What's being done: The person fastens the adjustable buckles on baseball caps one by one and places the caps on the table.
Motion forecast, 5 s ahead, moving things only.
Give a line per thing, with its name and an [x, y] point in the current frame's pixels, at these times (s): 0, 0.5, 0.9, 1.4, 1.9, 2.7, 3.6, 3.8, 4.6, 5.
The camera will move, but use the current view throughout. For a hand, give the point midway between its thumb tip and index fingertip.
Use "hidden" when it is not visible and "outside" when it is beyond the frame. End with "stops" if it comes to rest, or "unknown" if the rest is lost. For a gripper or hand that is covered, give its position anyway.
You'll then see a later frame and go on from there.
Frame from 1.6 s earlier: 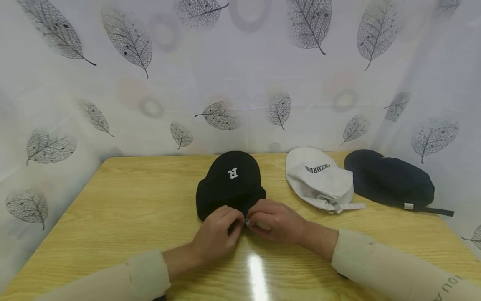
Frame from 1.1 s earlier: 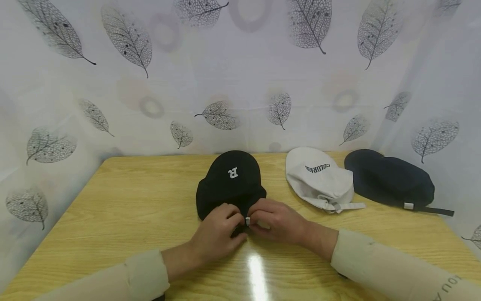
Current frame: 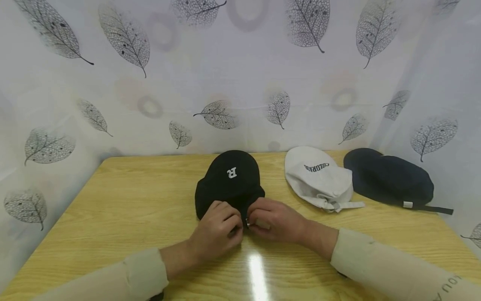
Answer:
right hand: [251, 227] [250, 227] [249, 225] [251, 217] [251, 221] [256, 223] [250, 226] stops

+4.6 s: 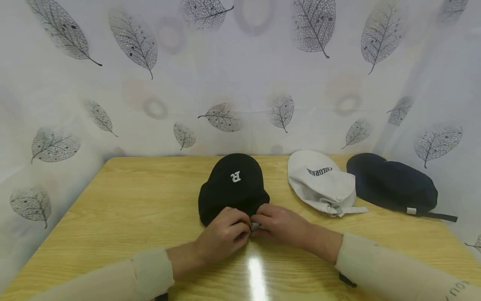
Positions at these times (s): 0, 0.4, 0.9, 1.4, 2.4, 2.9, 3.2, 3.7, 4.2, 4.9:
right hand: [251, 230] [252, 229] [250, 230] [249, 230] [252, 225] [251, 227] [250, 227] [252, 226] [253, 223] [258, 222]

